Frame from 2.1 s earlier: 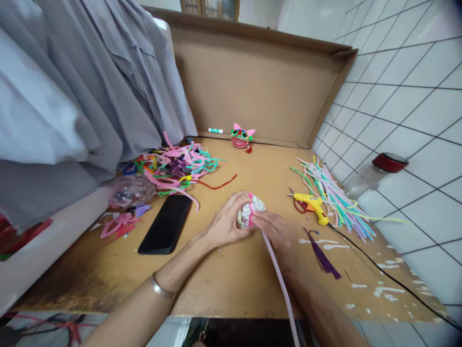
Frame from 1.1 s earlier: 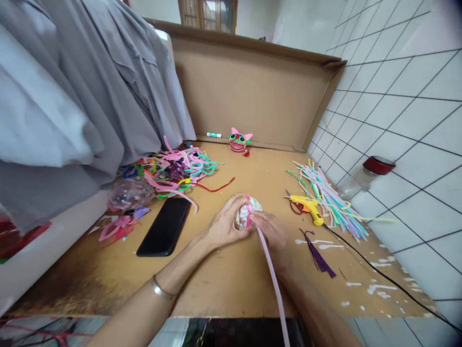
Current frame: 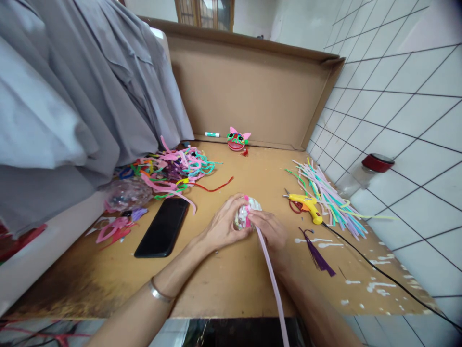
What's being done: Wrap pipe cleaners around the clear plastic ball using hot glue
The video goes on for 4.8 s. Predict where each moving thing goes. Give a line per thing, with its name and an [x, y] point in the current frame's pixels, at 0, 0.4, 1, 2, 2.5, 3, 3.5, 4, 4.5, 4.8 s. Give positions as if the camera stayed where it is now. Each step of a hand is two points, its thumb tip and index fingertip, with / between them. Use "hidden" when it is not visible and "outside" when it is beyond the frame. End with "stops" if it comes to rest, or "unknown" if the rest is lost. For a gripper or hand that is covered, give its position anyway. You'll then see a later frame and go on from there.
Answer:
long pink pipe cleaner: [273, 278] [273, 278] [278, 277] [279, 276] [279, 276] [279, 276] [283, 276] stops

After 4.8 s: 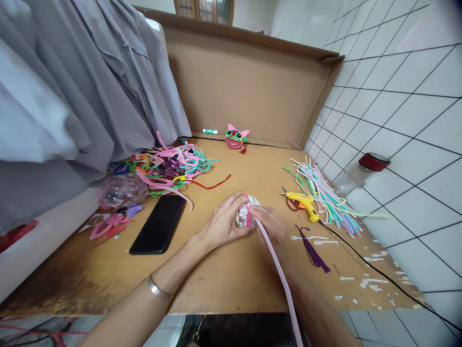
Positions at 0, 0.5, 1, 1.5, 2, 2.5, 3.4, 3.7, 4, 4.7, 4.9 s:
long pink pipe cleaner: [280, 273] [280, 273] [280, 273] [274, 273] [258, 274] [263, 275] [265, 274] [264, 275] [263, 273] [266, 273] [261, 272]
right hand: [256, 221]/[246, 212] [255, 221]/[246, 214] [256, 222]/[245, 214] [256, 219]/[248, 214] [255, 218]/[248, 210] [249, 218]/[248, 204] stops

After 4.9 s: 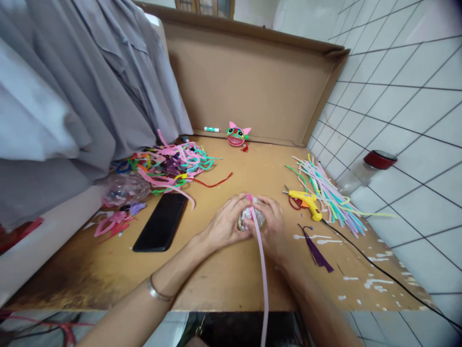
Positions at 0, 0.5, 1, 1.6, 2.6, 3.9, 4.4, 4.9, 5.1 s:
long pink pipe cleaner: [263, 272] [265, 254] [268, 270] [272, 268] [262, 269] [222, 269] [229, 271] [235, 269] [227, 267]
yellow hot glue gun: [306, 200] [306, 200] [306, 200] [306, 200] [315, 205] [281, 196] [279, 198] stops
left hand: [251, 227]/[255, 205] [254, 229]/[257, 203] [250, 227]/[257, 204] [250, 222]/[249, 200] [250, 219]/[244, 196] [253, 224]/[243, 196] [256, 228]/[247, 198] stops
right hand: [251, 218]/[251, 205] [251, 216]/[253, 206] [249, 217]/[256, 206] [252, 217]/[255, 208] [282, 198]/[283, 191] [281, 204]/[288, 203] [279, 205]/[287, 202] stops

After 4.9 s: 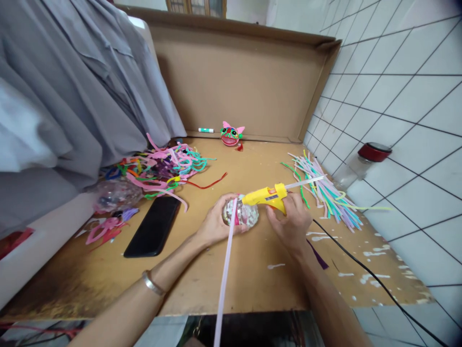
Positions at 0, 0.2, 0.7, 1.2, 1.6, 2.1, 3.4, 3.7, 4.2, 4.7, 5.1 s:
long pink pipe cleaner: [226, 270] [218, 268] [215, 269] [217, 268] [223, 269] [224, 270] [229, 268] [235, 267] [239, 267] [253, 264] [259, 263]
yellow hot glue gun: [268, 196] [267, 195] [267, 195] [266, 195] [269, 195] [268, 194] [269, 195] [273, 193] [300, 191] [296, 194] [293, 198]
right hand: [270, 204]/[275, 197] [271, 204]/[276, 197] [270, 204]/[273, 197] [271, 205]/[273, 198] [274, 205]/[276, 200] [272, 204]/[274, 200] [273, 204]/[276, 206] [272, 203]/[278, 204] [296, 196]/[307, 197] [289, 194]/[305, 188] [244, 213]/[234, 206]

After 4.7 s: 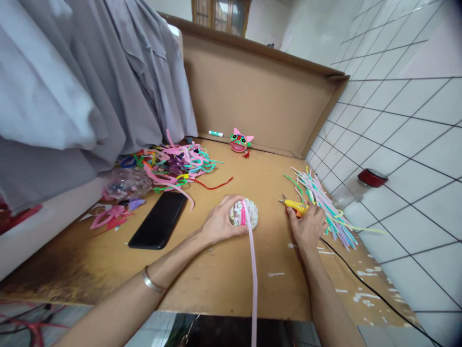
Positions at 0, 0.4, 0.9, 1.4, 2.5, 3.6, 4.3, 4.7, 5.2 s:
long pink pipe cleaner: [254, 270] [264, 268] [293, 258] [280, 267] [262, 272] [256, 274] stops
right hand: [291, 207]/[306, 202] [253, 218]/[245, 210] [255, 214]/[249, 212] [253, 218]/[247, 213] [248, 223]/[241, 219] stops

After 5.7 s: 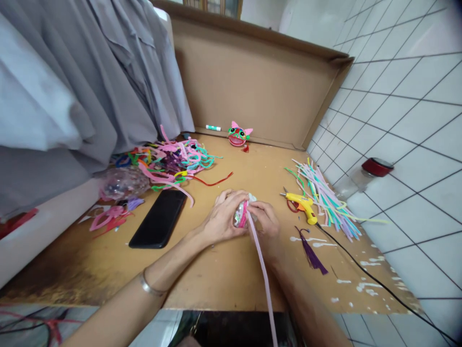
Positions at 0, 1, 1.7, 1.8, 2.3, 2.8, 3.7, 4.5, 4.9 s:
long pink pipe cleaner: [263, 270] [265, 269] [327, 262] [307, 264] [325, 266] [315, 268] [274, 186] [266, 251] [266, 180]
yellow hot glue gun: [302, 203] [302, 203] [302, 203] [302, 203] [302, 203] [302, 203] [300, 204] [301, 199] [286, 188]
left hand: [248, 227]/[251, 200] [248, 225]/[248, 199] [252, 230]/[252, 202] [251, 231]/[251, 201] [252, 231]/[253, 200] [251, 231]/[251, 201] [248, 220]/[239, 195] stops
right hand: [250, 216]/[243, 208] [252, 214]/[249, 204] [258, 214]/[250, 208] [259, 215]/[250, 209] [258, 217]/[250, 209] [258, 217]/[249, 211] [284, 199]/[289, 192] [299, 203]/[310, 206] [285, 194]/[290, 193]

